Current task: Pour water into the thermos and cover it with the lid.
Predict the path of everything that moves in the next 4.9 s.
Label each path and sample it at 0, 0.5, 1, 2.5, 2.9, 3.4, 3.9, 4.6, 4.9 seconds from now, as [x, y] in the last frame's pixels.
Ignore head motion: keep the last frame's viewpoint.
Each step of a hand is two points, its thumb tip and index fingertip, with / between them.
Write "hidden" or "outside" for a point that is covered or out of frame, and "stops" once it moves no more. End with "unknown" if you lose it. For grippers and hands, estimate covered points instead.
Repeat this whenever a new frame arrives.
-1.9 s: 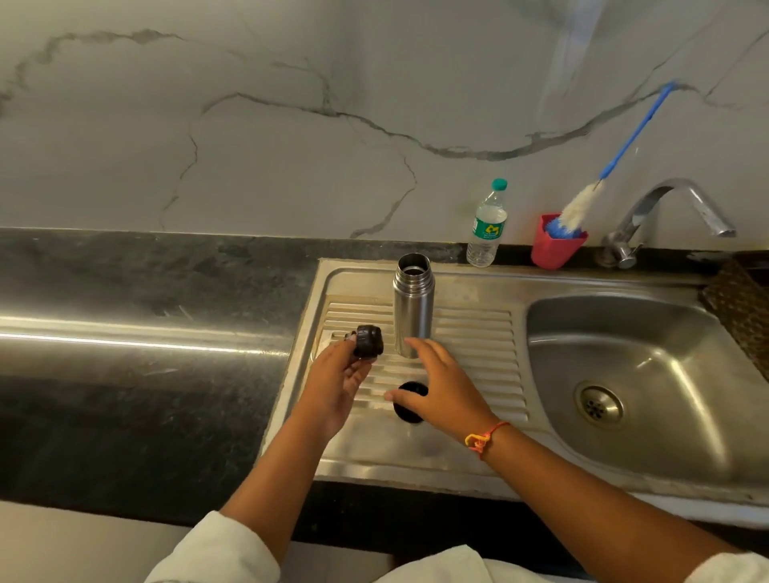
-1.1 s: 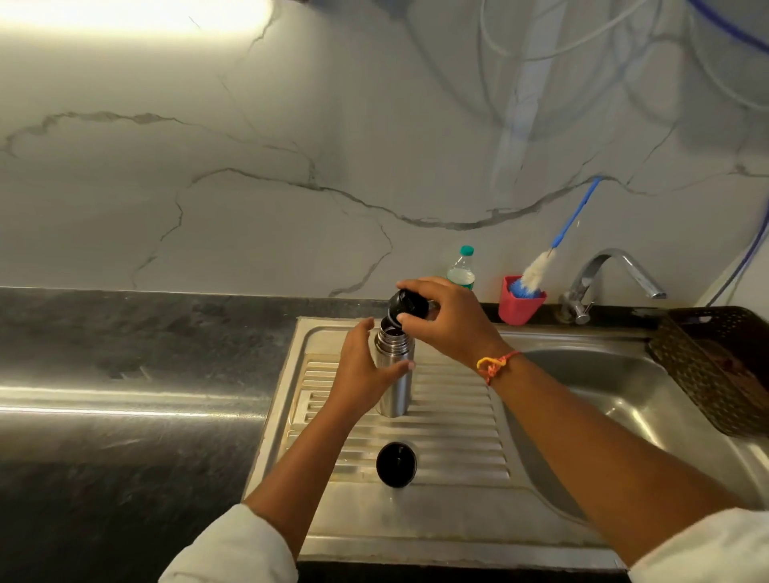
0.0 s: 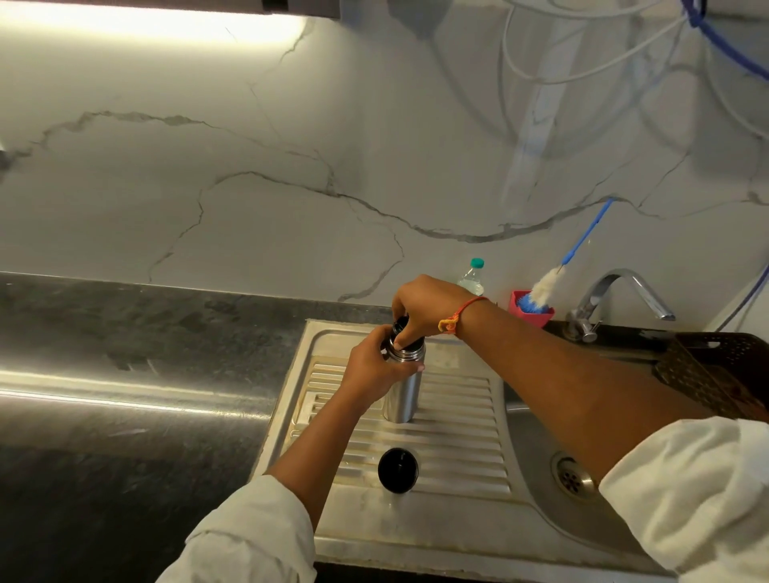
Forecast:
steel cup lid with black interior: [398, 470] [398, 470] [398, 470] [398, 470] [398, 470] [398, 470] [396, 469] [452, 395] [455, 333]
left hand: [423, 370]/[402, 334] [423, 368]/[398, 333] [425, 368]/[398, 337] [422, 381]/[417, 336] [429, 376]/[414, 341] [426, 381]/[409, 337] [403, 414]/[381, 366] [425, 392]/[397, 333] [433, 383]/[416, 332]
right hand: [389, 335]/[411, 323] [396, 350]/[386, 329] [381, 317]/[417, 334] [396, 361]/[381, 315] [393, 343]/[399, 329] [396, 366]/[422, 323] [389, 473]/[395, 456] [453, 388]/[443, 373] [438, 345]/[458, 317]

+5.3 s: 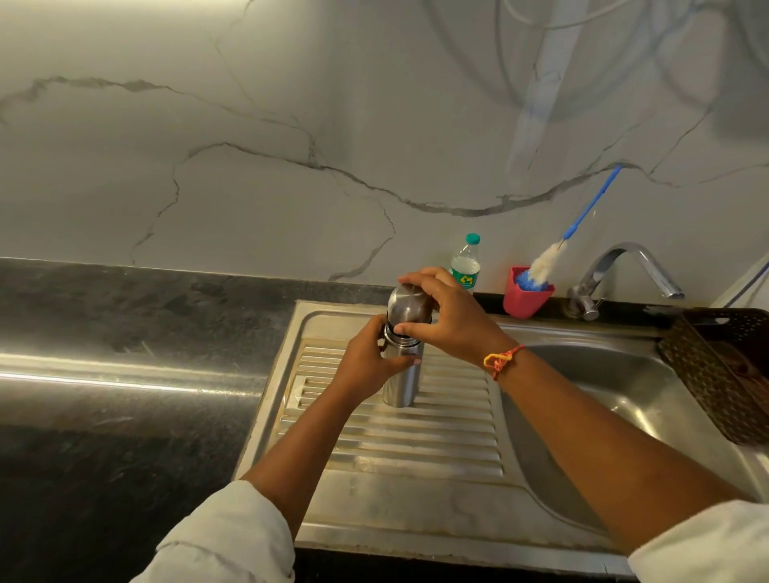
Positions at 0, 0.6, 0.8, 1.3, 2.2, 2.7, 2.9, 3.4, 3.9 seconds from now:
steel cup lid with black interior: [410, 308] [400, 322] stops
left hand: [418, 361]/[403, 323] [420, 359]/[399, 329] [419, 361]/[399, 326] [419, 361]/[399, 328] [424, 360]/[396, 332] stops
right hand: [398, 329]/[402, 278] [371, 315]/[415, 296] [388, 315]/[411, 294] [382, 329]/[405, 296] [403, 343]/[383, 300] [392, 320]/[409, 297] [401, 340]/[396, 300] [407, 348]/[384, 301] [394, 343]/[398, 306]

